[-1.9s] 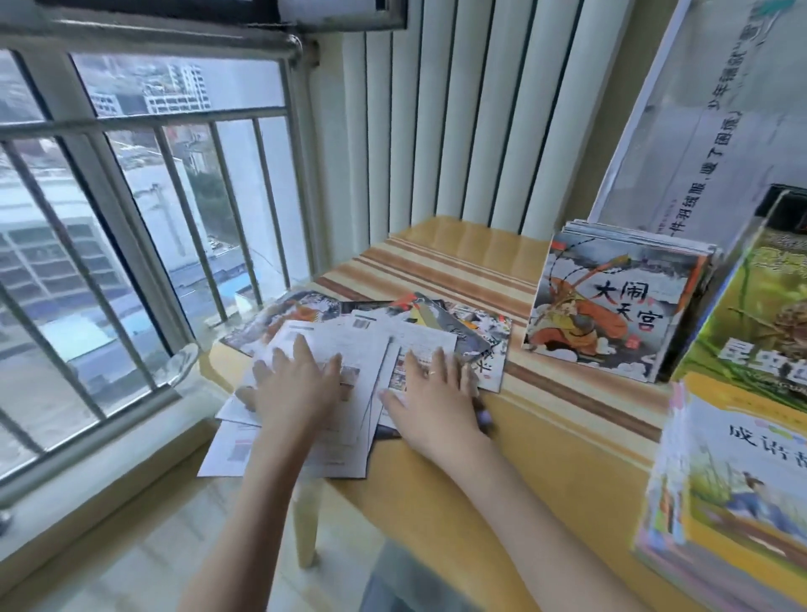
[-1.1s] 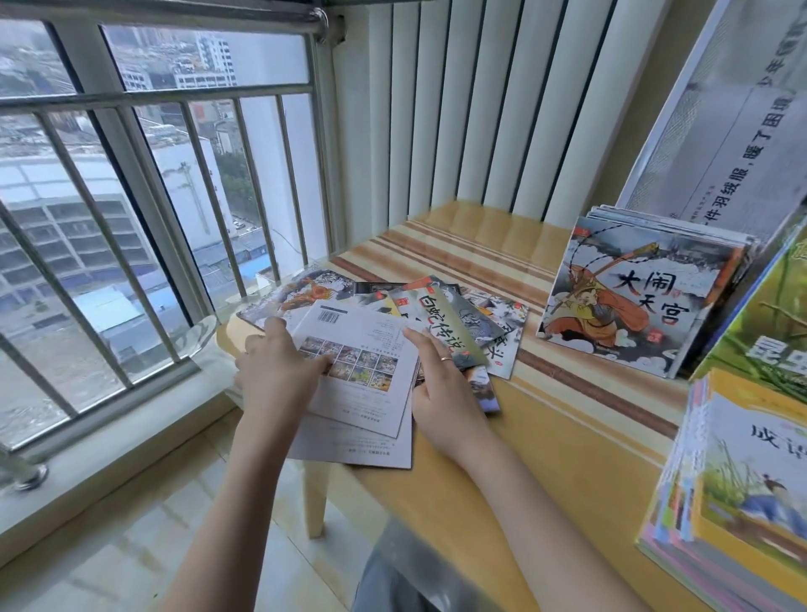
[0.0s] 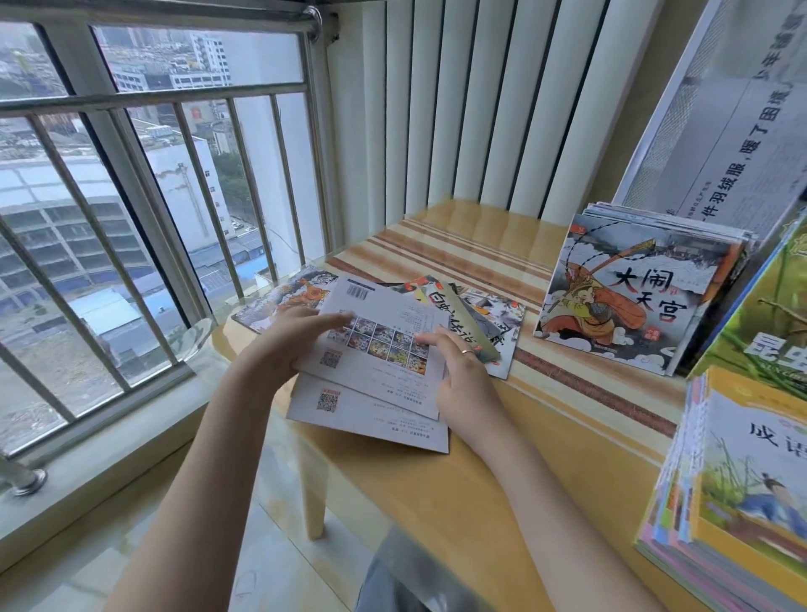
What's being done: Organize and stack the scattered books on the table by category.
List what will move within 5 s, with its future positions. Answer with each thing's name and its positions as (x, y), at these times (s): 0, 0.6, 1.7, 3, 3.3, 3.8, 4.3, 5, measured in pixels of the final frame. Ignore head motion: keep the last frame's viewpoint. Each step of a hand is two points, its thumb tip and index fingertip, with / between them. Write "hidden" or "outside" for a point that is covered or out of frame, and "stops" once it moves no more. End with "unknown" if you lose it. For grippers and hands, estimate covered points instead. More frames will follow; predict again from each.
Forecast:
mouse wedding picture book: (372, 414) (486, 271) (421, 324) (480, 355) (474, 349) (466, 327) (508, 294) (517, 342)
mountain and stream picture book: (376, 343) (393, 334) hidden hidden hidden hidden hidden hidden
bunch of gray picture books: (460, 315) hidden hidden (398, 315) (391, 297) (376, 280) (408, 272) (436, 362)
camel cover animal book: (482, 400) (482, 400) (482, 400) (482, 400) (482, 400) (482, 400) (482, 400) (414, 358)
left hand: (356, 324)/(350, 326) (325, 288)/(335, 302) (309, 299)/(377, 290) (373, 321)/(339, 293) (361, 297)/(368, 288) (380, 303)/(385, 308) (458, 313)/(452, 290) (376, 323)/(360, 308)
right hand: (458, 381)/(414, 337) (499, 302)/(501, 292) (453, 325)/(491, 323) (499, 344)/(511, 340) (493, 336)/(506, 331) (490, 322)/(501, 317) (536, 285)/(600, 241) (541, 315)/(549, 327)

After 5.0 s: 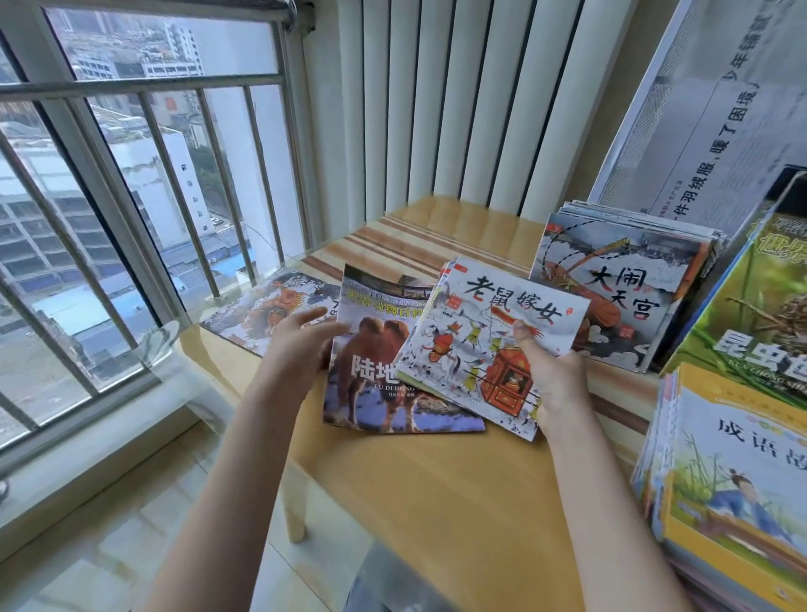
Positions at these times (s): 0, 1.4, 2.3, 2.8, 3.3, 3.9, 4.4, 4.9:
mouse wedding picture book: (492, 344) (616, 290) (616, 298) stops
camel cover animal book: (391, 360) (385, 368) (416, 375) (399, 381) (401, 412) stops
white illustrated picture book: hidden (476, 321) (448, 290) (471, 203) (386, 319) (404, 323) (432, 362) (517, 295)
Nian beast picture book: (267, 313) (267, 313) (267, 313) (267, 313) (298, 322) (298, 237) (417, 310) (439, 317)
dark gray picture book: hidden (278, 357) (278, 357) (278, 357) (284, 332) (292, 300) (355, 324) (362, 273)
left hand: (351, 324)/(335, 309) (577, 299)/(529, 250) (404, 321)/(370, 283) (384, 306)/(362, 279) (317, 308)/(282, 311) (260, 237)/(261, 252) (397, 331)/(382, 334) (375, 283)/(383, 306)
right hand: (517, 315)/(526, 326) (643, 305)/(702, 248) (466, 309)/(481, 322) (516, 200)/(505, 198) (436, 312)/(446, 303) (459, 328)/(465, 318) (471, 311)/(484, 309) (459, 331)/(484, 308)

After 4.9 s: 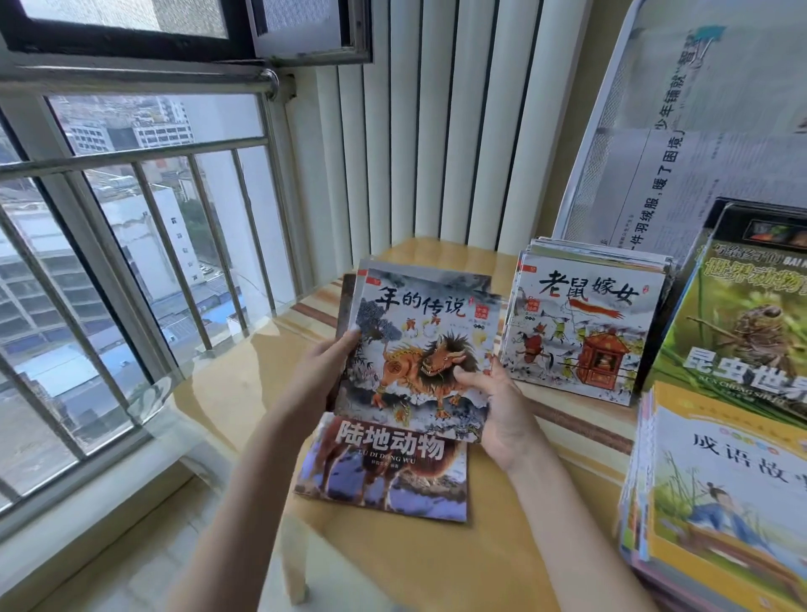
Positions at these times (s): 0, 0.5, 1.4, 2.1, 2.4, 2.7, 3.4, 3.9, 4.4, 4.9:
camel cover animal book: (388, 452) (388, 452) (388, 452) (388, 452) (394, 441) (388, 440) (367, 306) (389, 327) stops
white illustrated picture book: (494, 328) (463, 321) (413, 310) hidden hidden hidden hidden hidden hidden hidden
Nian beast picture book: (420, 356) (448, 355) (466, 356) (460, 340) (472, 357) (449, 380) (444, 380) (441, 386) hidden hidden
dark gray picture book: (349, 315) (361, 318) (354, 334) (380, 316) (428, 412) (420, 435) (405, 435) (408, 450) hidden hidden
carp picture book: (313, 394) (313, 394) (313, 394) (313, 394) (360, 341) (352, 344) (285, 303) (304, 295) (457, 365) (474, 360)
left hand: (360, 327)/(370, 347) (381, 337)/(381, 351) (343, 300)/(354, 313) (377, 339)/(390, 323) (342, 327)/(358, 351) (336, 361)/(335, 347) (338, 315)/(322, 319) (273, 300)/(265, 291) (393, 378)/(371, 362) (447, 382)/(419, 340)
right hand: (442, 367)/(467, 342) (476, 346)/(494, 327) (499, 344)/(512, 339) (491, 348)/(502, 344) (501, 351)/(540, 333) (481, 361)/(519, 341) (477, 364)/(517, 343) (474, 368)/(509, 345) (484, 345)/(526, 329) (478, 350)/(519, 325)

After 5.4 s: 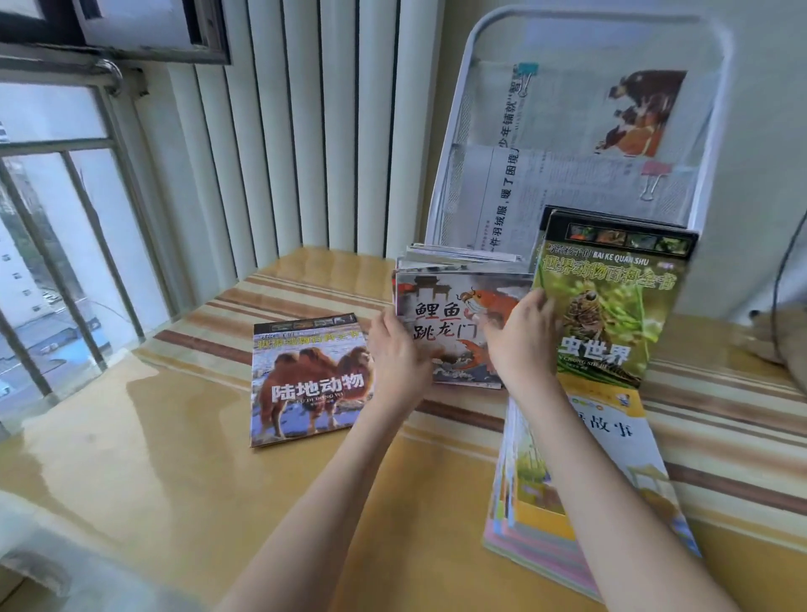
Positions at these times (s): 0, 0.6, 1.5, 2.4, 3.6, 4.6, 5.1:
camel cover animal book: (313, 379) (323, 377) (352, 346) (604, 313) stops
carp picture book: (456, 326) (470, 328) (470, 328) (463, 321) (363, 338) (276, 425) (253, 421)
stack of folk tale books with Monkey King cover: (464, 254) (464, 254) (464, 254) (468, 256) (360, 235) (252, 510) (241, 511)
left hand: (424, 352)/(396, 323) (321, 355)/(259, 333) (272, 310)/(296, 318) (474, 327)/(439, 303) (344, 328)/(315, 300) (255, 376)/(215, 404) (367, 338)/(342, 298)
right hand: (481, 312)/(534, 291) (396, 361)/(397, 359) (391, 340)/(407, 310) (639, 353)/(676, 351) (401, 318)/(400, 309) (297, 381)/(346, 423) (498, 324)/(517, 338)

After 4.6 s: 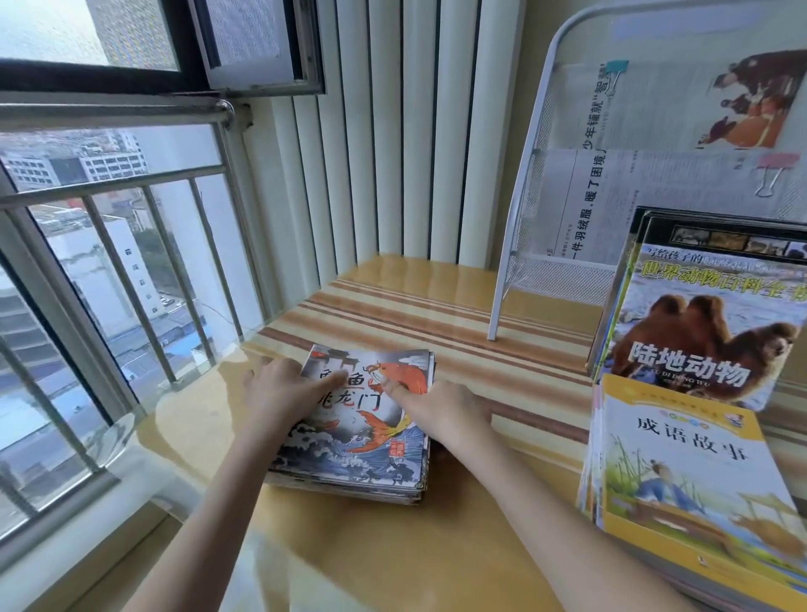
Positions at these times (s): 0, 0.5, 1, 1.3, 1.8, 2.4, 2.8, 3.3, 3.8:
camel cover animal book: (706, 322) (706, 322) (706, 322) (706, 322) (706, 322) (693, 328) (702, 320) outside outside
carp picture book: (359, 416) (336, 408) stops
stack of folk tale books with Monkey King cover: (347, 486) (396, 439) stops
stack of yellow idiom story books: (691, 480) (691, 480) (684, 496) (595, 491) (515, 480) (506, 468) stops
stack of encyclopedias with green insect cover: (712, 217) (712, 217) (712, 217) (712, 217) (712, 217) (719, 222) (743, 202) (715, 443) (710, 598)
left hand: (345, 369)/(310, 392) (448, 339)/(424, 301) (638, 422)/(640, 392) (560, 422)/(574, 393) (506, 399)/(527, 377) (676, 313)/(603, 302) (697, 296)/(639, 303) outside/(748, 435) (751, 479)/(702, 436)
right hand: (383, 376)/(426, 419) (585, 329)/(605, 344) (753, 420)/(736, 416) (662, 421)/(670, 406) (621, 415)/(635, 406) (737, 338)/(766, 354) (744, 328)/(766, 334) outside outside

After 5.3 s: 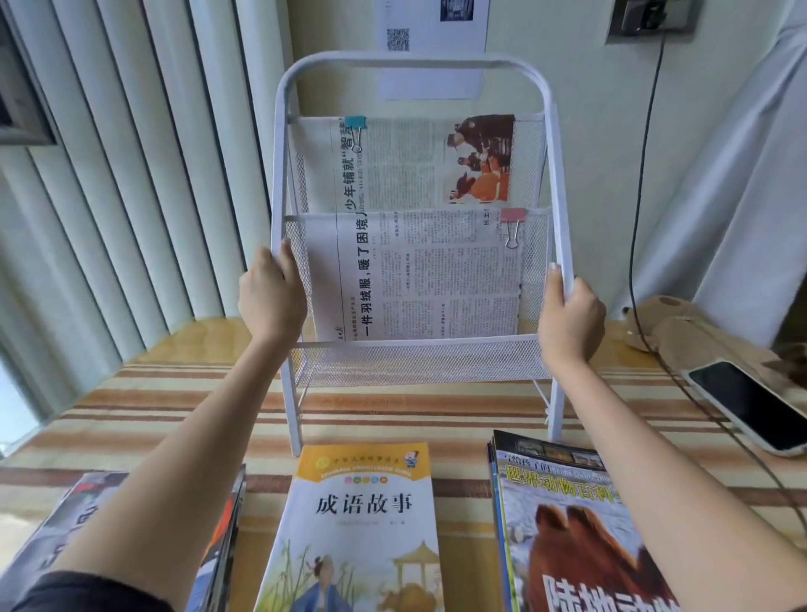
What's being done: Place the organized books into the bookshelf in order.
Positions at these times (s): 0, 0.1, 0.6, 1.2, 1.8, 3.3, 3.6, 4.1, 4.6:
stack of yellow idiom story books: (357, 536) (357, 536) (357, 536) (360, 549) (368, 526) (369, 210) (358, 280) (347, 291) (345, 297)
left hand: (281, 239)/(278, 271) (279, 241)/(275, 273) (281, 261)/(273, 278) (325, 479)/(307, 487) (346, 443)/(333, 459) (351, 176)/(303, 136) (346, 256)/(307, 230) (281, 212)/(295, 216) (278, 246)/(255, 197)
right hand: (558, 267)/(560, 308) (560, 268)/(561, 308) (549, 296)/(575, 291) (394, 499)/(436, 452) (398, 485)/(440, 447) (371, 183)/(421, 147) (362, 264)/(389, 240) (370, 223)/(388, 183) (378, 276)/(383, 204)

